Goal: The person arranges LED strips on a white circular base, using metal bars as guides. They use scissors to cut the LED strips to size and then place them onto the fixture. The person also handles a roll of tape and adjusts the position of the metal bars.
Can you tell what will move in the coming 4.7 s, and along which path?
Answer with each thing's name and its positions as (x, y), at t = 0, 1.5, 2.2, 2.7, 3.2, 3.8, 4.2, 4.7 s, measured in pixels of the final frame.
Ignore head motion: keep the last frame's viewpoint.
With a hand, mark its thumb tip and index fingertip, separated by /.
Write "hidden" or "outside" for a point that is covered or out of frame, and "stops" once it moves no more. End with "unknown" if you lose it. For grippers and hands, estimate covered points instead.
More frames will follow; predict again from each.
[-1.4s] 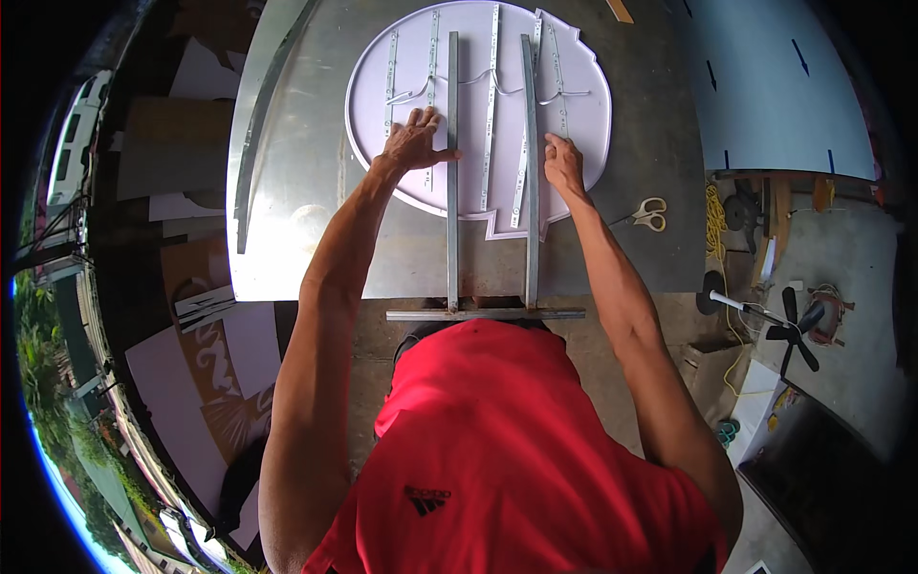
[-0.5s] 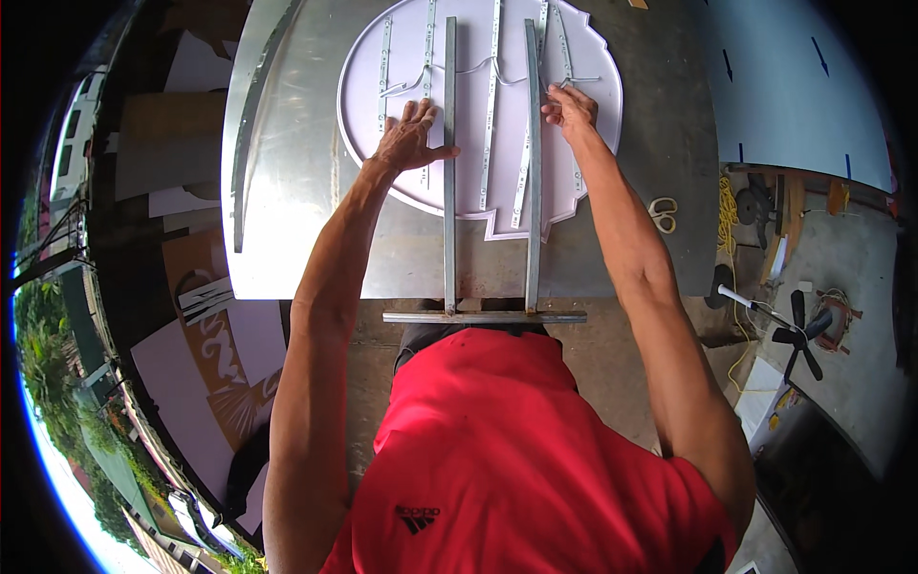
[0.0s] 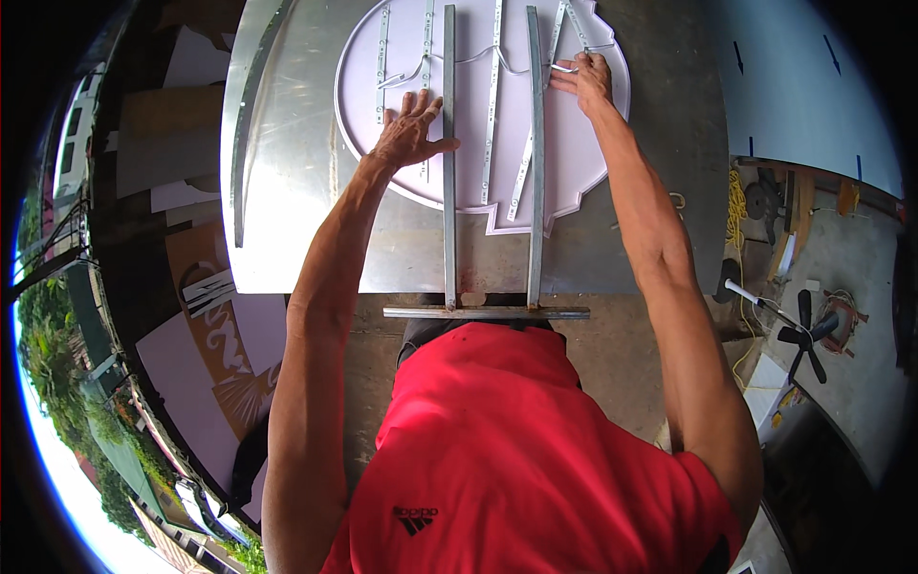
long LED strip: (545, 93) (546, 95) (567, 108) (571, 112) (555, 98) stops
left hand: (458, 149)/(439, 98) (455, 149)/(438, 100) (463, 147)/(448, 98) (462, 148)/(446, 100) (457, 148)/(434, 102) (463, 143)/(434, 100) (462, 122)/(434, 96) (427, 125)/(433, 105)
right hand: (573, 50)/(574, 56) (552, 62)/(556, 47) (563, 51)/(570, 36) (571, 63)/(579, 46) (552, 112)/(559, 117) (561, 112)/(565, 106) (493, 138)/(505, 108) (492, 137)/(500, 108)

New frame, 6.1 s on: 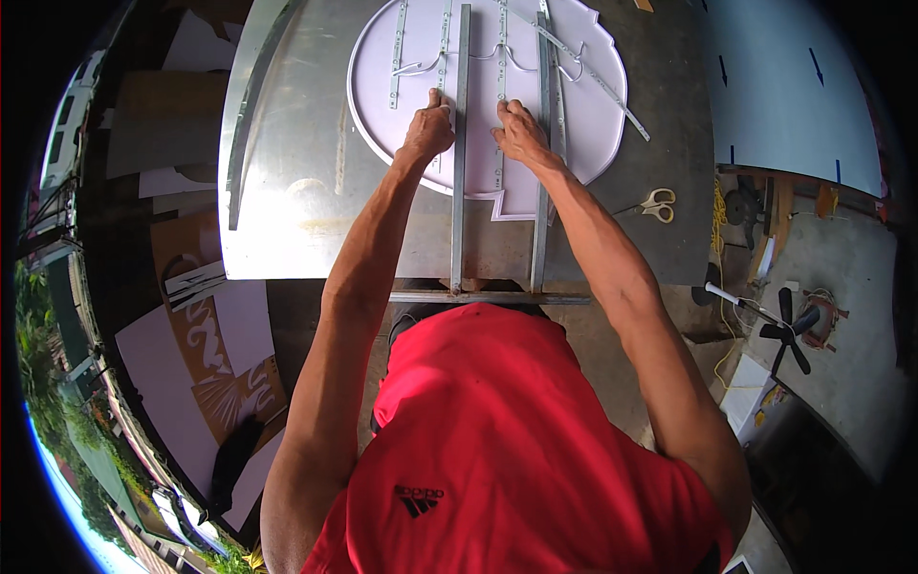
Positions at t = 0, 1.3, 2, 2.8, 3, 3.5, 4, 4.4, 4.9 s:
left hand: (442, 128)/(447, 103) (502, 154)/(447, 104) (496, 155)/(443, 105) stops
right hand: (496, 131)/(499, 103) (510, 124)/(506, 104) (562, 117)/(561, 123) (558, 113)/(565, 112) (562, 113)/(565, 110) (535, 117)/(548, 121) stops

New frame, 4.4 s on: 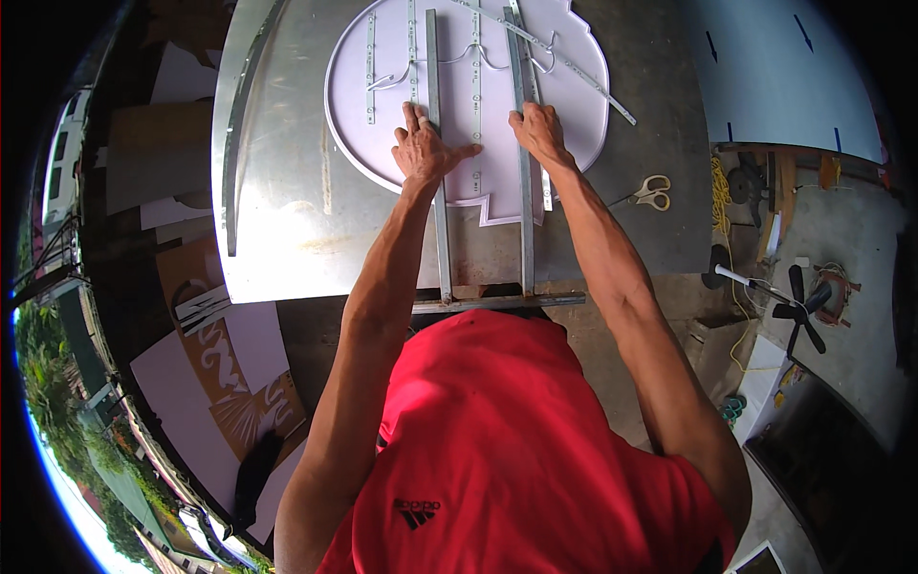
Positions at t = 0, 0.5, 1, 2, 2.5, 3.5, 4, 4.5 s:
left hand: (477, 156)/(415, 110) (475, 155)/(416, 112) (472, 155)/(417, 111) (473, 160)/(416, 118) (474, 155)/(415, 98) (480, 147)/(491, 103) (480, 140)/(524, 111) (487, 134)/(530, 116)
right hand: (513, 114)/(525, 119) (515, 114)/(526, 118) (470, 119)/(469, 96) (515, 102)/(507, 83) (535, 96)/(537, 96) (540, 97)/(540, 97) (536, 96)/(539, 96) (541, 99)/(536, 88)

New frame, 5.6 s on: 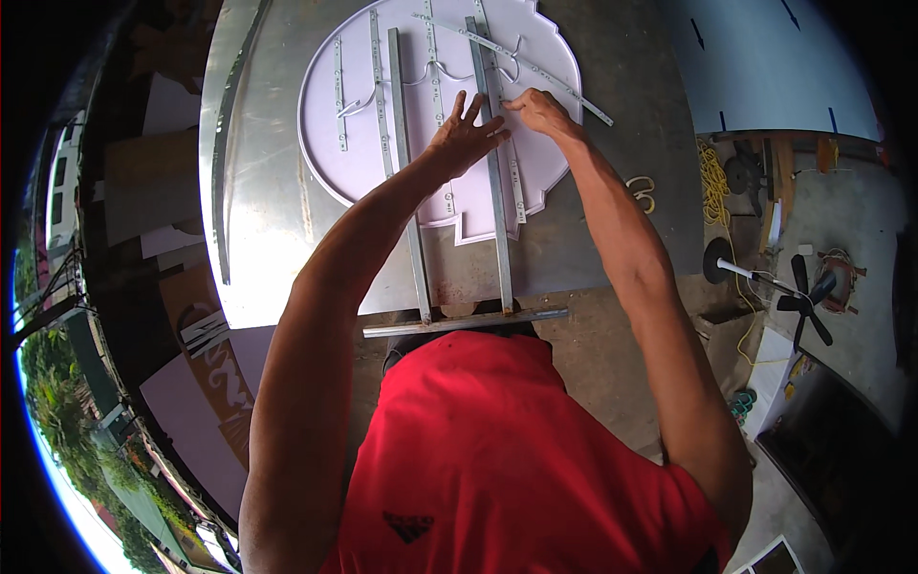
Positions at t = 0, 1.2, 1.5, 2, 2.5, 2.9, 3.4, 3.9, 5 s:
medium-length LED strip: (515, 56) (515, 56) (515, 56) (515, 56) (515, 56) (515, 56) (517, 55) (516, 61) (543, 84)
right hand: (525, 105)/(504, 100) (515, 165)/(519, 164) (515, 167)/(520, 165) (517, 181)/(521, 179) (518, 183)/(522, 181) (518, 184)/(523, 181) (573, 115)/(577, 103) (552, 105)/(560, 94) (545, 125)/(556, 117)

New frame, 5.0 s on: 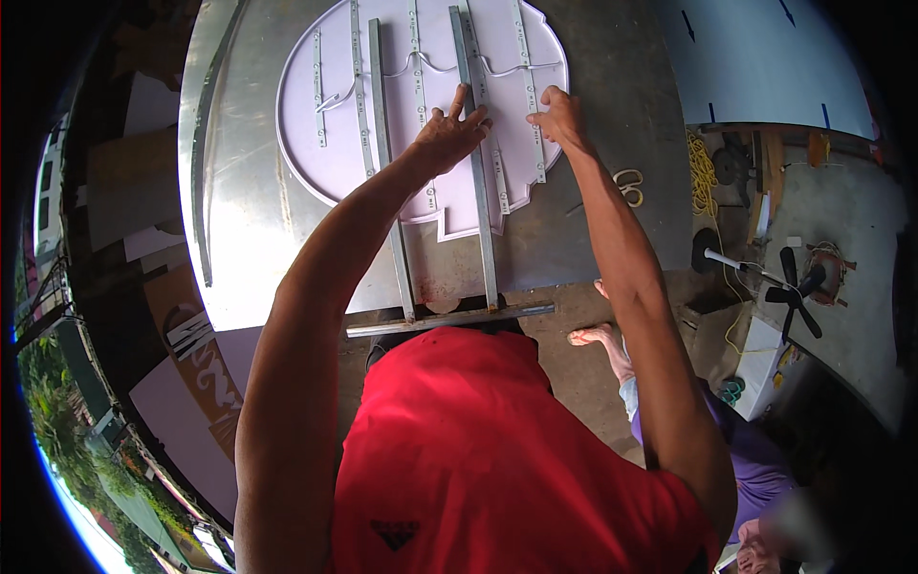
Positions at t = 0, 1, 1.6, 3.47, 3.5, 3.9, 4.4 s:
medium-length LED strip: (528, 75) (523, 72) (523, 67) (517, 63) (516, 65) stops
right hand: (530, 116)/(541, 108) (525, 108)/(530, 88) (532, 113)/(536, 95) (521, 104)/(529, 91) (521, 104)/(529, 91) (510, 99)/(519, 87) (510, 99)/(518, 90)

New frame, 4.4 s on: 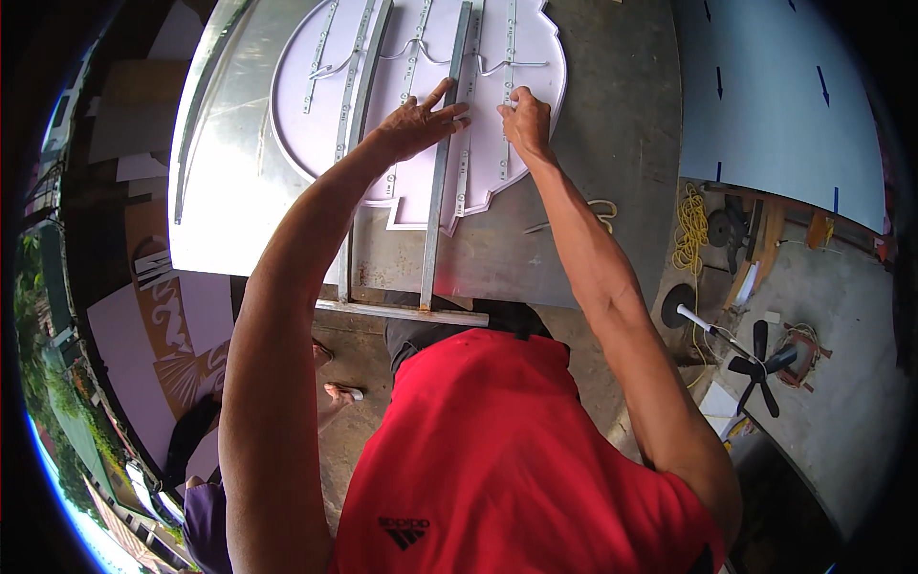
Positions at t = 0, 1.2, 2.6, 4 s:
left hand: (424, 125)/(467, 117) (446, 133)/(468, 122) (426, 127)/(467, 120) (417, 125)/(465, 107)
right hand: (502, 105)/(513, 98) (506, 110)/(507, 88) (470, 142)/(471, 114) (468, 145)/(468, 109)

